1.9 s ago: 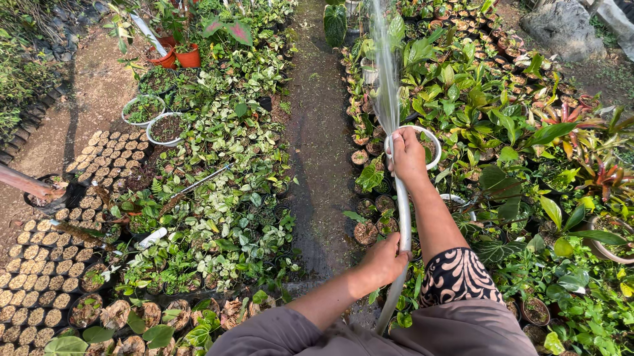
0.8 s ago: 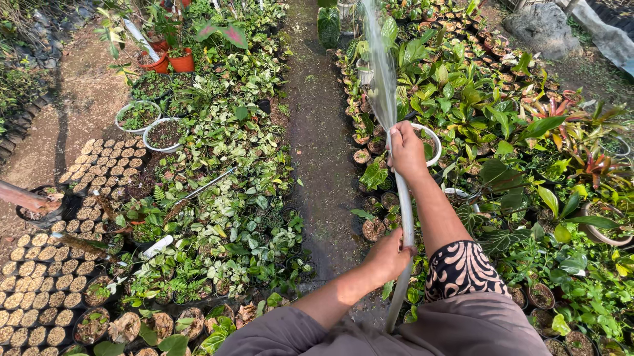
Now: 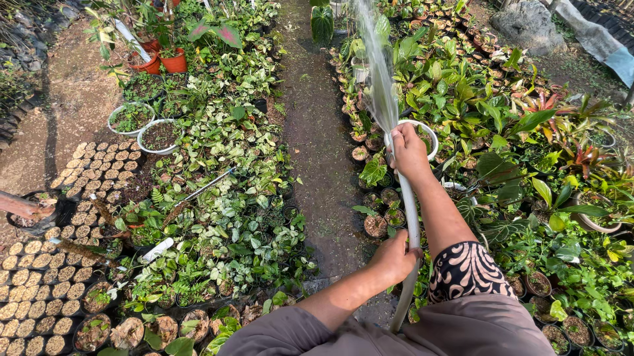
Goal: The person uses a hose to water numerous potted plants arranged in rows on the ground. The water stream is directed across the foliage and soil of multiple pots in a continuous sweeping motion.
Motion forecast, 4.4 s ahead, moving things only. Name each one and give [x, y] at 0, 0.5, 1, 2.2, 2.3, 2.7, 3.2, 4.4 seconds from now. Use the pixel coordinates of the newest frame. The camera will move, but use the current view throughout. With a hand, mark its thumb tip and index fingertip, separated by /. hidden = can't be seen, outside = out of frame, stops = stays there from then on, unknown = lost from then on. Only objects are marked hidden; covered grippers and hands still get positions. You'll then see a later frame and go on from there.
grey garden hose: [411, 210] [425, 208] [432, 204] [434, 201] [434, 201] [435, 201] [437, 202] [433, 206]
left hand: [420, 251]/[412, 244] [434, 248]/[427, 240] [442, 242]/[434, 235] [445, 239]/[437, 233] [444, 239]/[436, 232] [445, 241]/[437, 233] stops
right hand: [394, 133]/[393, 136] [404, 130]/[403, 133] [412, 124]/[410, 126] [414, 122]/[412, 124] [415, 122]/[412, 124] [416, 122]/[415, 124] [419, 123]/[417, 125] [412, 128]/[410, 131]

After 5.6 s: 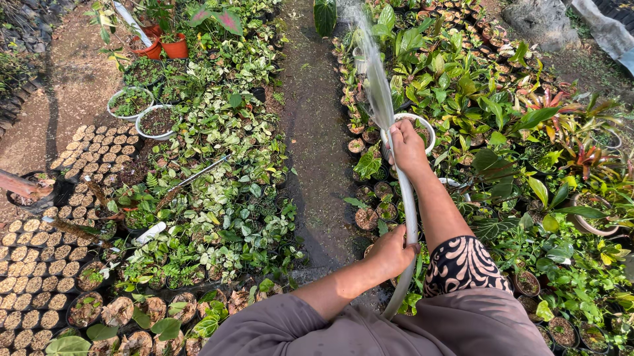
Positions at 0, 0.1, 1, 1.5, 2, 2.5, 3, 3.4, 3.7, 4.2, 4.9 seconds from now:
grey garden hose: [410, 206] [410, 206] [411, 207] [426, 205] [437, 205] [445, 209] [445, 217] [438, 222] [430, 226] [415, 228] [418, 224]
left hand: [417, 246]/[410, 236] [417, 246]/[410, 236] [419, 247]/[410, 239] [432, 245]/[424, 239] [443, 247]/[433, 238] [448, 252]/[441, 240] [451, 258]/[442, 250] [442, 265]/[434, 256] [433, 270]/[425, 262] [420, 273]/[412, 265] [421, 268]/[414, 258]
right hand: [393, 128]/[391, 131] [393, 128]/[391, 131] [393, 130]/[392, 131] [413, 127]/[411, 130] [425, 126]/[422, 130] [433, 130]/[431, 134] [433, 137]/[431, 140] [429, 141]/[426, 144] [420, 143]/[418, 144] [406, 144]/[405, 145] [410, 139]/[409, 143]

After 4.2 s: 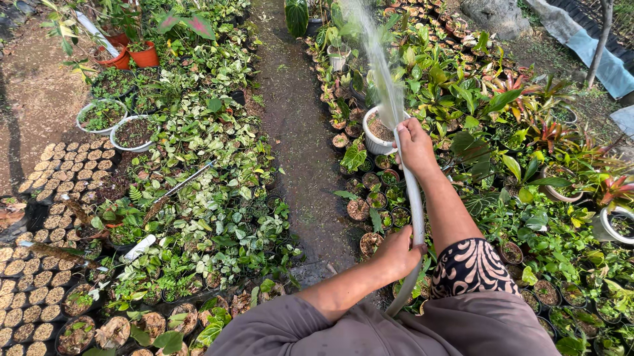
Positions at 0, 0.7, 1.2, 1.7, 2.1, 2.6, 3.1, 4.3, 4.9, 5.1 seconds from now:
grey garden hose: [416, 206] [418, 201] [434, 187] [446, 190] [452, 189] [457, 194] [454, 195] [462, 205] [470, 207] [474, 205]
left hand: [425, 247]/[416, 241] [425, 242]/[418, 234] [440, 225]/[432, 220] [452, 226]/[444, 219] [455, 227]/[447, 219] [463, 231]/[455, 225] [463, 232]/[453, 225] [467, 242]/[458, 234] [473, 247]/[462, 239] [475, 244]/[467, 236]
right hand: [399, 127]/[397, 129] [403, 122]/[401, 126] [421, 111]/[418, 115] [438, 114]/[434, 118] [447, 113]/[444, 117] [448, 122]/[446, 126] [440, 123]/[438, 126] [453, 133]/[451, 137] [469, 135]/[466, 139] [476, 131]/[472, 136]

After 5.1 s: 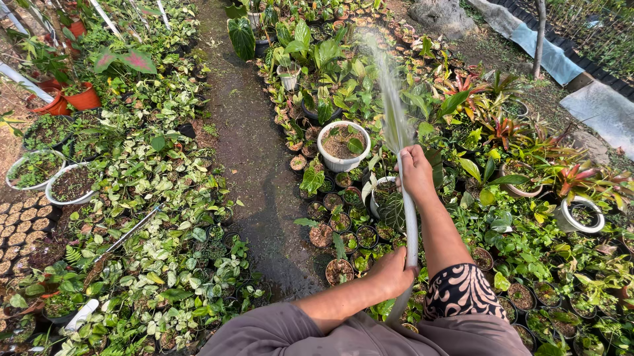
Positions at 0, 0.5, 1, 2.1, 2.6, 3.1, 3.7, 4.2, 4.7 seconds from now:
grey garden hose: [411, 227] [399, 218] [375, 212] [388, 216] [390, 219] [390, 218] [395, 218] [400, 221] [402, 218]
left hand: [416, 269]/[409, 261] [407, 261]/[399, 253] [385, 255]/[378, 245] [398, 258]/[390, 248] [399, 259]/[391, 251] [398, 259]/[391, 249] [402, 260]/[394, 251] [406, 263]/[399, 254] [408, 261]/[401, 252]
right hand: [403, 150]/[401, 155] [387, 139]/[386, 143] [361, 135]/[358, 138] [376, 137]/[374, 141] [377, 140]/[375, 144] [379, 140]/[376, 142] [385, 139]/[384, 143] [392, 142]/[390, 146] [394, 140]/[393, 143]

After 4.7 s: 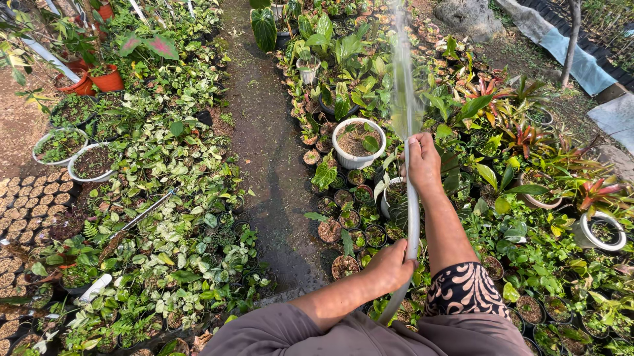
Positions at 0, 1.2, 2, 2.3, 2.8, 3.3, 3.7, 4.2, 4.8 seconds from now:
grey garden hose: [414, 219] [415, 217] [399, 209] [393, 207] [390, 208] [385, 206] [381, 204] [375, 205] [366, 203]
left hand: [416, 261]/[410, 252] [417, 260]/[410, 250] [403, 253]/[398, 242] [398, 249]/[394, 239] [396, 249]/[390, 240] [391, 247]/[389, 237] [391, 245]/[384, 237] [386, 244]/[380, 237] [378, 241]/[372, 235]
right hand: [412, 139]/[410, 142] [414, 137]/[411, 140] [394, 127]/[392, 132] [387, 127]/[385, 130] [381, 127]/[379, 130] [373, 126]/[372, 130] [367, 127]/[366, 130] [358, 128]/[357, 131] [344, 127]/[344, 131]

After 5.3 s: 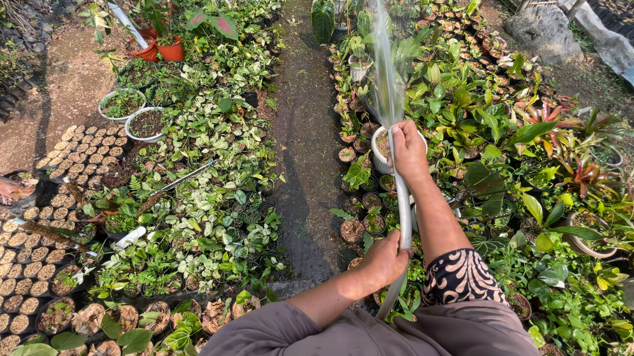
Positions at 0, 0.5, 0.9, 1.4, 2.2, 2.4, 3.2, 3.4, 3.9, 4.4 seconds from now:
grey garden hose: [405, 210] [406, 208] [417, 205] [423, 203] [422, 208] [421, 212] [416, 220] [414, 219] [412, 216] [409, 214]
left hand: [411, 251]/[404, 244] [411, 251]/[405, 241] [420, 247]/[413, 239] [428, 245]/[419, 237] [426, 252]/[419, 243] [425, 255]/[418, 246] [422, 263]/[414, 254] [420, 262]/[412, 253] [418, 259]/[412, 250] [414, 257]/[407, 247]
right hand: [394, 129]/[393, 132] [395, 127]/[393, 130] [409, 122]/[407, 126] [419, 116]/[416, 119] [418, 122]/[415, 127] [417, 127]/[414, 130] [409, 135]/[406, 137] [408, 134]/[406, 137] [406, 131]/[403, 135] [400, 130]/[397, 133]

